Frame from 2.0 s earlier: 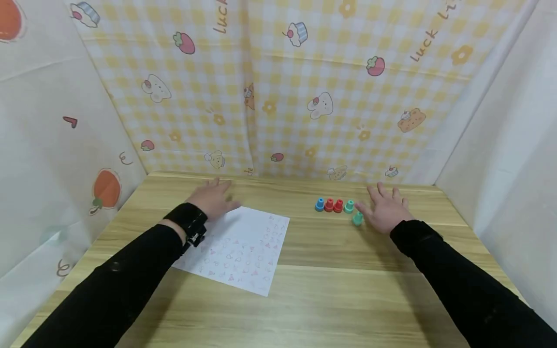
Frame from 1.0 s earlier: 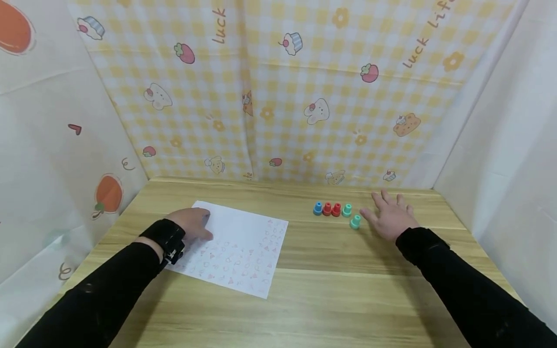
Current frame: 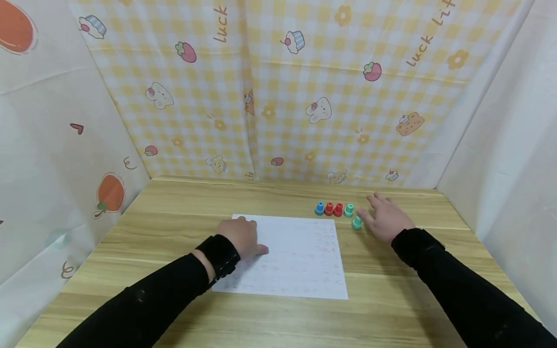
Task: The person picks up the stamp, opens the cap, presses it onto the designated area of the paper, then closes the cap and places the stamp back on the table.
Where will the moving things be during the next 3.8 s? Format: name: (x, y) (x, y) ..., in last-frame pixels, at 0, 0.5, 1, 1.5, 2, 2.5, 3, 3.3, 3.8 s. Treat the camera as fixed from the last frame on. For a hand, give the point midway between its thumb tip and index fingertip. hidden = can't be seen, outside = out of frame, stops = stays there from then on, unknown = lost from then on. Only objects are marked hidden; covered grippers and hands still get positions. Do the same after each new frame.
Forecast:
white paper sheet with stamp marks: (282, 255) (295, 257) stops
mint green stamp: (358, 222) (358, 222) (323, 215) (311, 220) (311, 220) (309, 222) (308, 222) (309, 221) (322, 214)
mint green stamp cap: (357, 226) (356, 226) (319, 218) (305, 221) (305, 221) (304, 223) (303, 223) (300, 221) (296, 219)
left hand: (254, 245) (268, 241) (298, 220) (307, 223) (306, 224) (303, 225) (303, 225) (300, 223) (296, 221)
right hand: (362, 205) (357, 220) (322, 219) (305, 223) (306, 223) (305, 224) (305, 224) (308, 221) (321, 213)

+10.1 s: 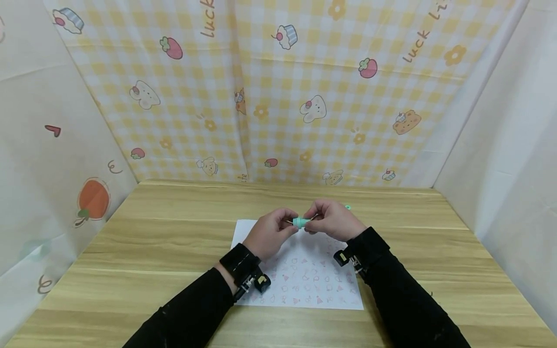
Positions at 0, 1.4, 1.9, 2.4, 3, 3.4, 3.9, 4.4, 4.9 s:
mint green stamp: (302, 222) (324, 213) (354, 212) (358, 223) stops
mint green stamp cap: (296, 222) (318, 214) (350, 214) (357, 227) stops
left hand: (295, 224) (290, 216) (274, 220) (268, 218) unknown
right hand: (302, 225) (322, 214) (353, 209) (356, 220) (356, 222) (357, 222) (350, 210) (344, 207) (344, 208)

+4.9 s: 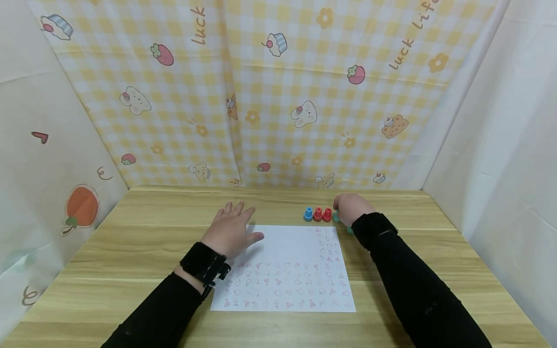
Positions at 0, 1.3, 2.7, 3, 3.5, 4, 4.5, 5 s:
mint green stamp: (337, 215) (329, 205) (288, 221) (287, 223) stops
mint green stamp cap: (336, 218) (327, 209) (283, 224) (281, 225) stops
right hand: (336, 211) (328, 203) (289, 223) (286, 224) (282, 226) stops

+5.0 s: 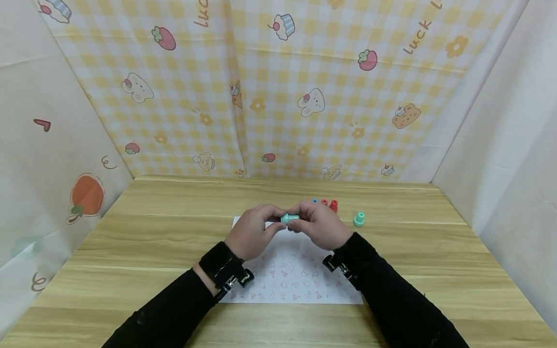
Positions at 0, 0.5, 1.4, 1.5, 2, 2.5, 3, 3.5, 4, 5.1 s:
mint green stamp: (291, 218) (292, 217) (307, 209) (310, 209) (316, 217) (316, 224) stops
right hand: (284, 221) (285, 219) (305, 209) (308, 209) (312, 214) (312, 221) stops

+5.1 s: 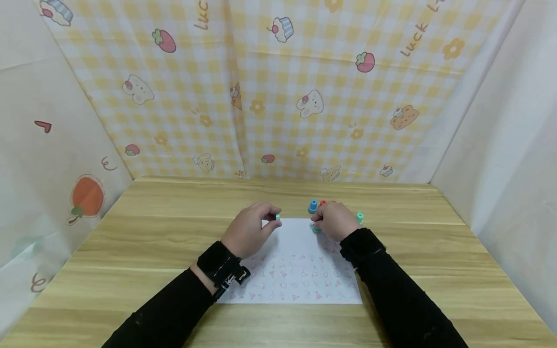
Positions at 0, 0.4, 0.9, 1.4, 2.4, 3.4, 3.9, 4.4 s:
mint green stamp: (316, 228) (314, 227) (315, 207) (307, 210) (292, 221) (291, 224) stops
left hand: (278, 220) (277, 220) (278, 219) (282, 221) (286, 225) (285, 230) stops
right hand: (312, 225) (311, 221) (315, 204) (304, 212) (291, 224) (290, 229) stops

